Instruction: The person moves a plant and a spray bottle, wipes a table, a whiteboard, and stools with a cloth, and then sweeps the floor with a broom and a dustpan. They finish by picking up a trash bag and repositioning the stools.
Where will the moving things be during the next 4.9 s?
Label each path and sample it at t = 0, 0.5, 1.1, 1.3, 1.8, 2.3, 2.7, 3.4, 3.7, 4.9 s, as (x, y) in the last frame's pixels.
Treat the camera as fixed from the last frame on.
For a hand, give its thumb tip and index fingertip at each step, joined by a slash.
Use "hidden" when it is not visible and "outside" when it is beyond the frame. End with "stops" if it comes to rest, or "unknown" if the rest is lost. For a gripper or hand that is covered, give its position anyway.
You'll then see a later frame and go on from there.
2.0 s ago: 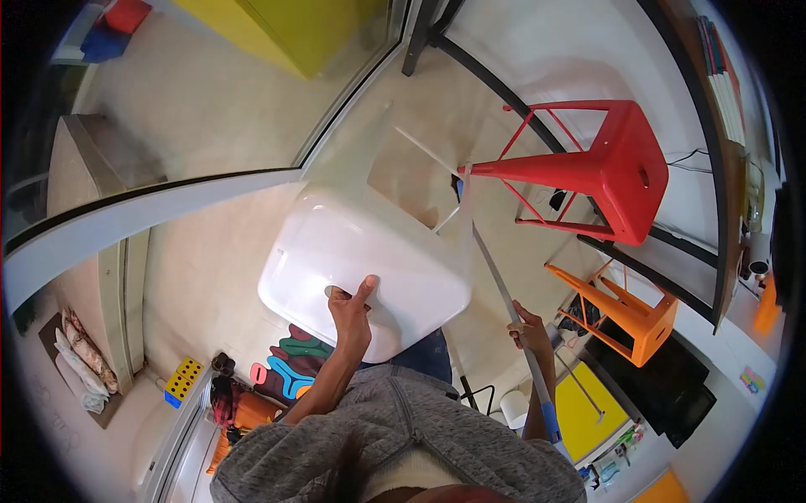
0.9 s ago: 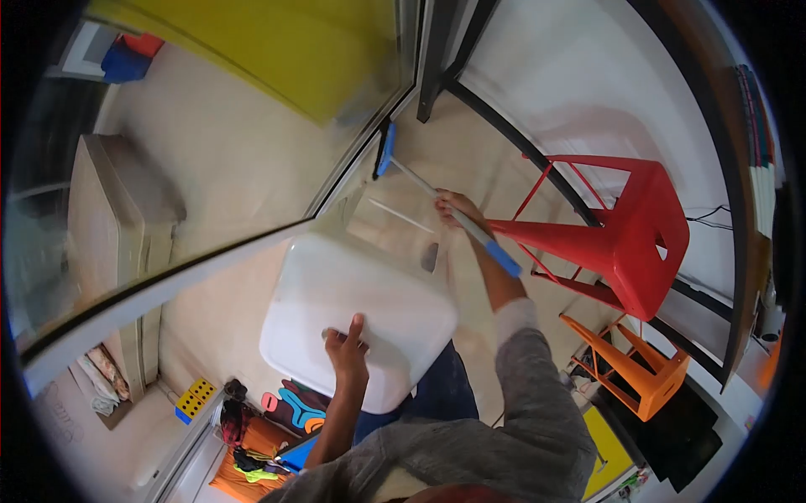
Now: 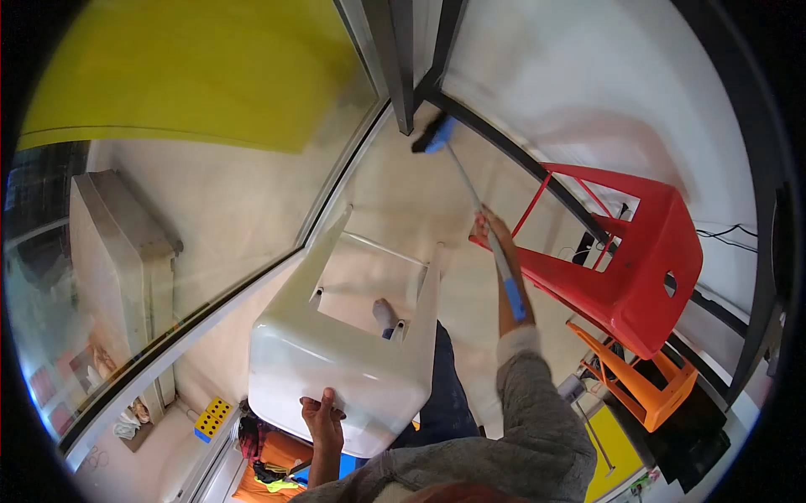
white stool: (345, 346) (346, 346) (346, 352) (344, 350) (351, 296) (363, 242) (382, 205) (379, 240) (369, 238) (369, 238)
blue broom with gray handle: (479, 207) (482, 214) (490, 260) (491, 281) (511, 293) (499, 363) (456, 418) (412, 381) (487, 428) (453, 426)
left hand: (329, 392)/(321, 390) (330, 393)/(324, 390) (331, 391)/(323, 389) (339, 391)/(328, 388) (352, 331)/(331, 344) (388, 221)/(359, 240) (398, 216)/(392, 206) (405, 369)/(425, 359) (409, 376)/(430, 368) (406, 375)/(430, 374)
right hand: (477, 207)/(473, 203) (487, 220)/(481, 213) (487, 264)/(484, 260) (490, 273)/(485, 273) (504, 306)/(513, 282) (493, 395)/(502, 366) (442, 446)/(457, 424) (412, 390)/(410, 380) (479, 428)/(484, 424) (443, 420)/(450, 418)

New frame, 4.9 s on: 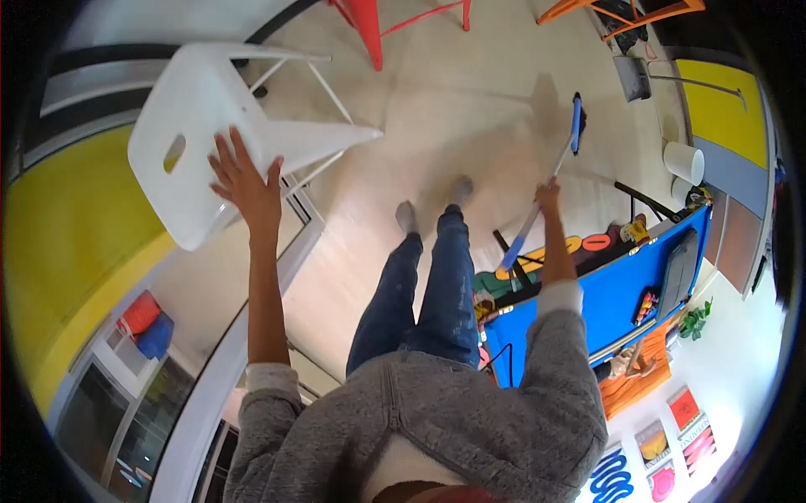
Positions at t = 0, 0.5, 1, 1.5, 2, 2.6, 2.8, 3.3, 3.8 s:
red stool: (390, 19) (390, 19) (390, 19) outside (442, 49) (506, 111) (503, 134) (485, 186) (460, 173)
blue broom with gray handle: (549, 189) (517, 166) (534, 112) (606, 121) (648, 140) (646, 138) (638, 134) (636, 127) (484, 47)
left hand: (278, 157)/(237, 130) (279, 156)/(232, 131) outside outside (545, 53)/(531, 66) (596, 144)/(584, 164) (587, 153)/(577, 178) (547, 188)/(534, 217) (523, 178)/(501, 207)
right hand: (533, 193)/(538, 186) (524, 177)/(515, 163) (546, 124)/(538, 110) (611, 139)/(607, 130) (653, 144)/(647, 144) (647, 141)/(639, 130) (643, 140)/(634, 128) (644, 137)/(635, 122) (504, 50)/(486, 43)

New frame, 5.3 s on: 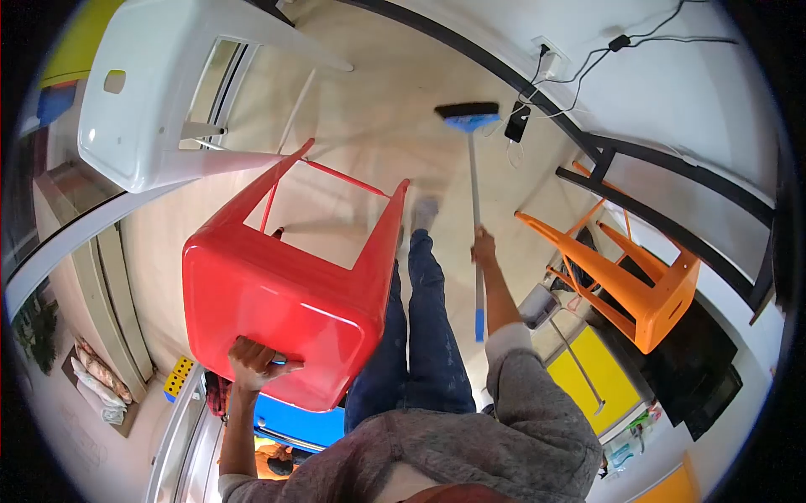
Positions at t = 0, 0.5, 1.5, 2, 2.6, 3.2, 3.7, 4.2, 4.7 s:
red stool: (296, 287) (301, 287) (285, 283) (269, 276) (294, 239) (313, 131) (314, 75) (294, 74) (294, 74)
blue broom with gray handle: (476, 220) (488, 317) (474, 265) (495, 319) (478, 299) (504, 337) (518, 345) (496, 297) (471, 262)
left hand: (303, 363)/(274, 361) (300, 364)/(274, 358) (299, 361)/(268, 363) (292, 348)/(282, 354) (344, 323)/(334, 336) (431, 154)/(383, 169) (425, 47)/(366, 52) (526, 197)/(526, 181) (522, 145)/(513, 119)
right hand: (478, 228)/(479, 226) (488, 338)/(494, 325) (476, 292)/(480, 276) (493, 337)/(496, 327) (478, 317)/(475, 301) (498, 362)/(504, 340) (515, 351)/(515, 342) (495, 348)/(493, 332) (484, 302)/(484, 307)

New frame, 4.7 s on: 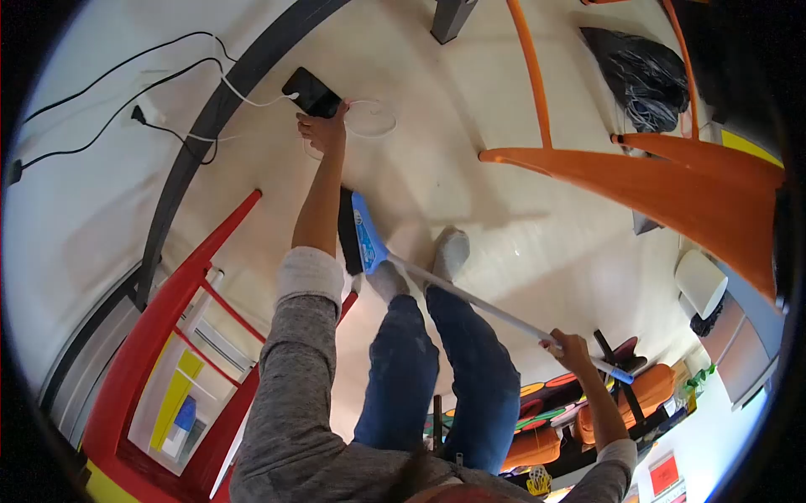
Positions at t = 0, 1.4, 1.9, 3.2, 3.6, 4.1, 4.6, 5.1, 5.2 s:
blue broom with gray handle: (485, 306) (462, 246) (452, 245) (604, 349) (591, 338) (426, 388) (595, 407) (540, 430) (600, 410)
black phone with charging cable: (312, 96) (234, 208) (235, 206) (297, 128) (280, 86) (277, 101) stops
left hand: (348, 106)/(296, 114) (240, 263)/(257, 222) (242, 257)/(258, 220) (317, 152)/(290, 152) (310, 102)/(269, 102) (339, 347)/(321, 326) outside outside outside
right hand: (542, 346)/(553, 341) (497, 323)/(500, 322) (483, 317)/(484, 324) (611, 426)/(611, 427) (587, 441)/(588, 441) (446, 433)/(448, 424) (577, 422)/(584, 400) (536, 434)/(535, 423) (587, 419)/(590, 406)

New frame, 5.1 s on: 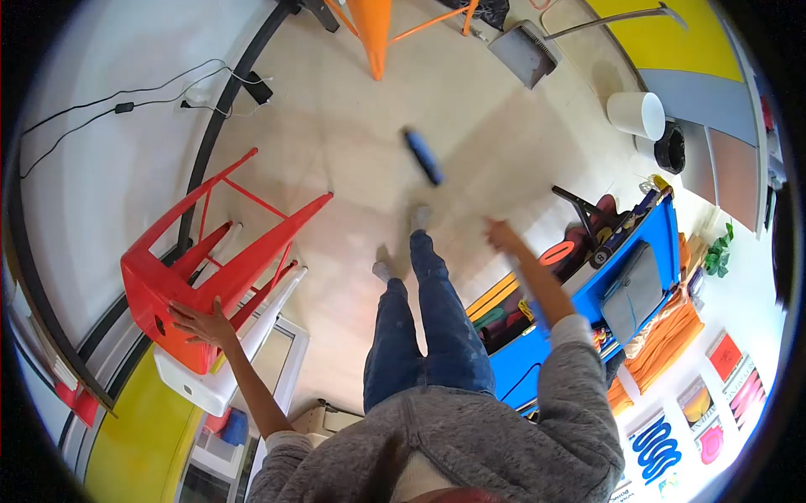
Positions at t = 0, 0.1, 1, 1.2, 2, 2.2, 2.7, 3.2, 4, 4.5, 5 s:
orange stool: (397, 23) (397, 23) (397, 23) outside (430, 60) (409, 108) (339, 211) (276, 214) (237, 190) (248, 198) (249, 187)
blue broom with gray handle: (485, 226) (528, 188) (537, 149) (539, 160) (585, 164) (580, 169) (563, 156) (451, 118) (493, 36) outside outside
left hand: (216, 295)/(171, 301) (216, 296)/(172, 301) outside outside (478, 23)/(459, 35) (447, 81)/(441, 86) (330, 227)/(333, 251) (235, 221)/(236, 246) (188, 187)/(183, 198) stops
right hand: (481, 228)/(477, 221) (519, 198)/(518, 189) (550, 193)/(553, 168) (561, 214)/(561, 190) (607, 200)/(601, 187) (603, 202)/(595, 191) (587, 192)/(580, 171) (448, 126)/(436, 113) (494, 43)/(485, 31) outside outside

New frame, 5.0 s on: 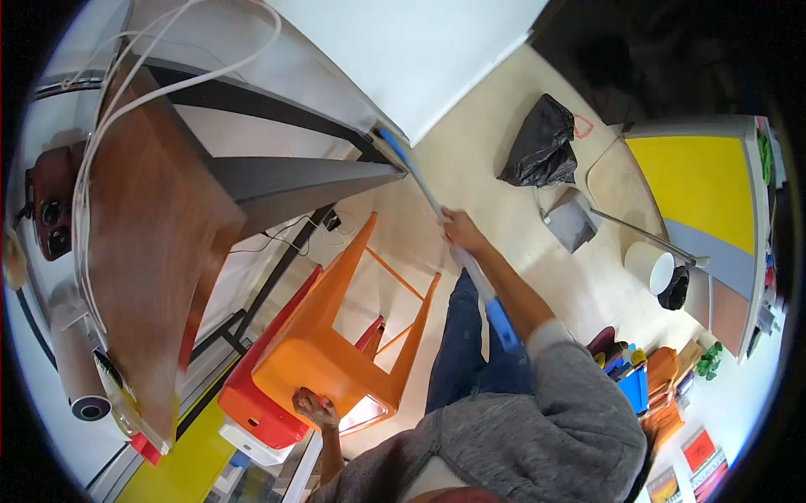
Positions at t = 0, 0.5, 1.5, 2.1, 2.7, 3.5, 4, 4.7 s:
orange stool: (338, 350) (339, 348) (344, 318) stops
blue broom with gray handle: (447, 226) (488, 264) (557, 299) (536, 282) (540, 308) (548, 267) (505, 229) (593, 213)
black trash bag: (542, 147) (542, 147) (542, 147) (547, 158) (542, 155) (449, 204) (425, 224) (455, 192)
left hand: (328, 398)/(308, 389) (328, 396)/(310, 388) (552, 198)/(560, 186) (554, 137)/(552, 131) (527, 143)/(523, 144) (441, 228)/(441, 229) (408, 255)/(408, 261) (429, 207)/(426, 209)
right hand: (439, 219)/(437, 216) (482, 268)/(488, 254) (560, 347)/(566, 326) (557, 342)/(558, 324) (540, 351)/(544, 336) (554, 286)/(552, 268) (505, 232)/(502, 215) (592, 209)/(586, 207)

